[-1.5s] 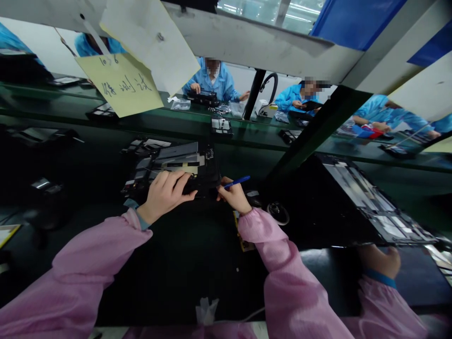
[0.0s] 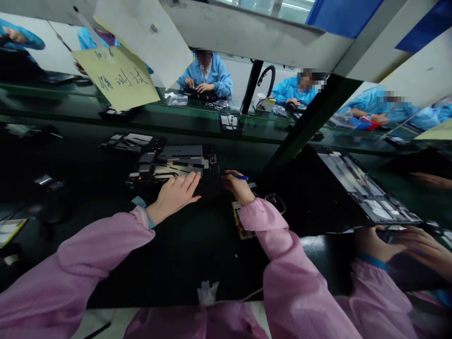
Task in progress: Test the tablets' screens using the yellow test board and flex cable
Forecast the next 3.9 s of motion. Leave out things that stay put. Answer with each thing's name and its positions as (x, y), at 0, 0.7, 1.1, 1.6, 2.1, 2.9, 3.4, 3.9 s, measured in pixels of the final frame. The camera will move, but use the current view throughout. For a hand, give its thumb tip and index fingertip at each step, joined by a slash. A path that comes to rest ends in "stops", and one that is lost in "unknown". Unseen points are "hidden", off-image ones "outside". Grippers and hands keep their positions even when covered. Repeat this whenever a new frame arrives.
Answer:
blue pen: (239, 177) (234, 182) (231, 181) (238, 192) (240, 187) (235, 185) (233, 183) (228, 184)
stack of black tablet screens: (175, 169) (171, 162) (170, 161) (174, 172) (174, 170) (168, 170) (162, 170) (159, 168)
left hand: (197, 194)/(200, 175) (195, 188)/(197, 166) (195, 189)/(196, 166) (197, 200)/(209, 183) (195, 199)/(204, 190) (183, 203)/(184, 194) (172, 206)/(169, 196) (172, 205)/(174, 194)
right hand: (225, 177)/(225, 172) (212, 183)/(213, 186) (211, 183)/(212, 186) (224, 189)/(221, 184) (223, 186)/(221, 184) (216, 185)/(218, 189) (214, 183)/(216, 188) (212, 184)/(212, 189)

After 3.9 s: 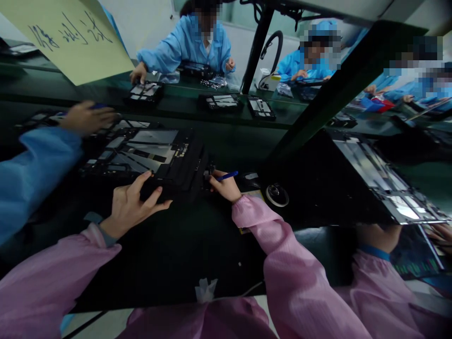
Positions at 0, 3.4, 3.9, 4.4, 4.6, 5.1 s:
blue pen: (227, 176) (208, 178) (233, 173) (232, 312) outside outside
stack of black tablet screens: (145, 160) (142, 162) (173, 161) (167, 167) stops
left hand: (164, 201)/(164, 190) (98, 163)/(107, 166) (132, 169)/(136, 173) (164, 307)/(166, 251) (175, 338)/(189, 289) outside/(224, 308)
right hand: (209, 177)/(209, 182) (204, 174)/(202, 168) (227, 171)/(223, 166) (186, 292)/(187, 297) (202, 315)/(202, 321) (224, 310)/(215, 312)

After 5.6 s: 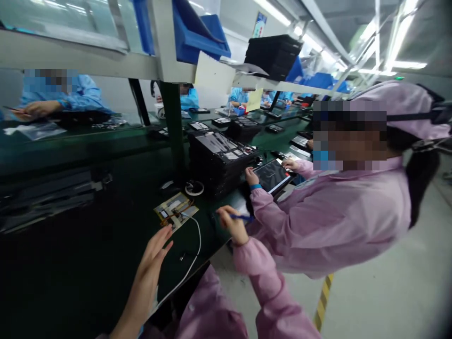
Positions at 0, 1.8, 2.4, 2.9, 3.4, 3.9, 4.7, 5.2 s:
blue pen: (237, 217) (236, 193) stops
black tablet screen with flex cable: hidden (83, 283) (66, 286) (89, 273) (68, 272) (84, 279) (75, 296) (65, 276)
right hand: (218, 210)/(216, 215) (164, 258)/(145, 246) (121, 256)/(103, 251) (142, 239)/(135, 242) (139, 221)/(137, 230) (142, 220)/(143, 227) (136, 246)/(132, 238) (171, 204)/(167, 206)

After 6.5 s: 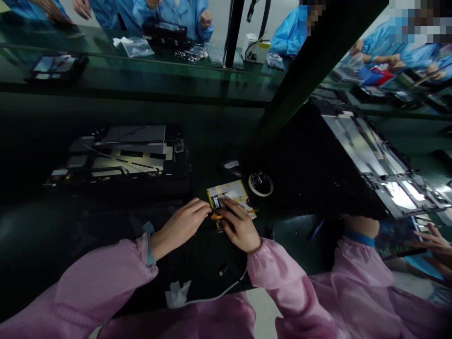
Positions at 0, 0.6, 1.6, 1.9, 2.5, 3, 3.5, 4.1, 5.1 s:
left hand: (207, 215)/(212, 216) (208, 214)/(209, 215) (218, 213)/(215, 212) (215, 217)/(213, 217) (207, 218)/(212, 217) (207, 218)/(213, 216) (208, 218)/(212, 217) (211, 221)/(214, 214) (222, 252)/(225, 252)
right hand: (225, 221)/(216, 212) (222, 222)/(212, 212) (220, 222)/(219, 215) (231, 215)/(222, 212) (227, 221)/(216, 217) (224, 221)/(215, 215) (221, 219)/(214, 216) (223, 218)/(214, 217) (266, 237)/(262, 229)

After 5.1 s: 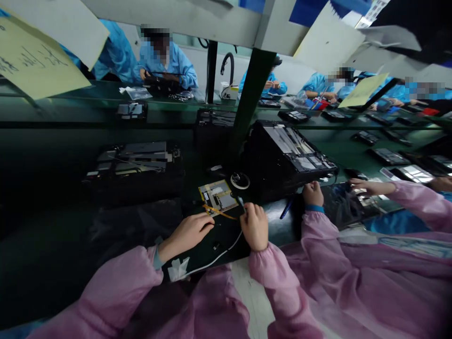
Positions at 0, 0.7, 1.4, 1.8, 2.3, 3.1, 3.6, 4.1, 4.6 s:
white cable: (227, 250) (232, 258) (222, 258) stops
left hand: (212, 224)/(215, 226) (209, 229)/(214, 230) (187, 211)/(192, 212) (186, 209)/(188, 211) (187, 210)/(190, 211) stops
right hand: (246, 215)/(242, 210) (239, 216)/(236, 217) (192, 203)/(192, 194) (193, 206)/(190, 209) (195, 206)/(192, 209) stops

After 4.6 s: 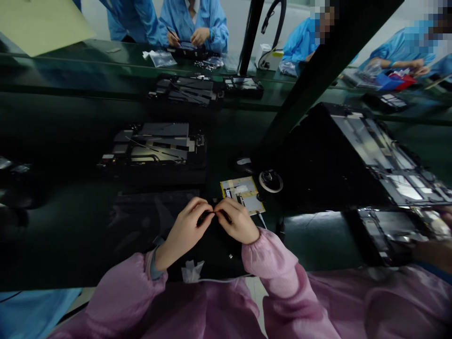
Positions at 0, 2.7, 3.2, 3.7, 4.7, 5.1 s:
stack of black tablet screens: (155, 150) (155, 150) (155, 150) (155, 150) (155, 150) (189, 148)
stack of black tablet screens: (182, 96) (121, 84) (62, 159) (69, 167) (58, 163) (58, 163)
left hand: (211, 213)/(213, 213) (52, 77)/(99, 92) outside/(35, 179) (39, 227)/(61, 211) (95, 210)/(94, 212) (88, 212)/(90, 215)
right hand: (219, 212)/(214, 214) (156, 63)/(156, 77) unknown

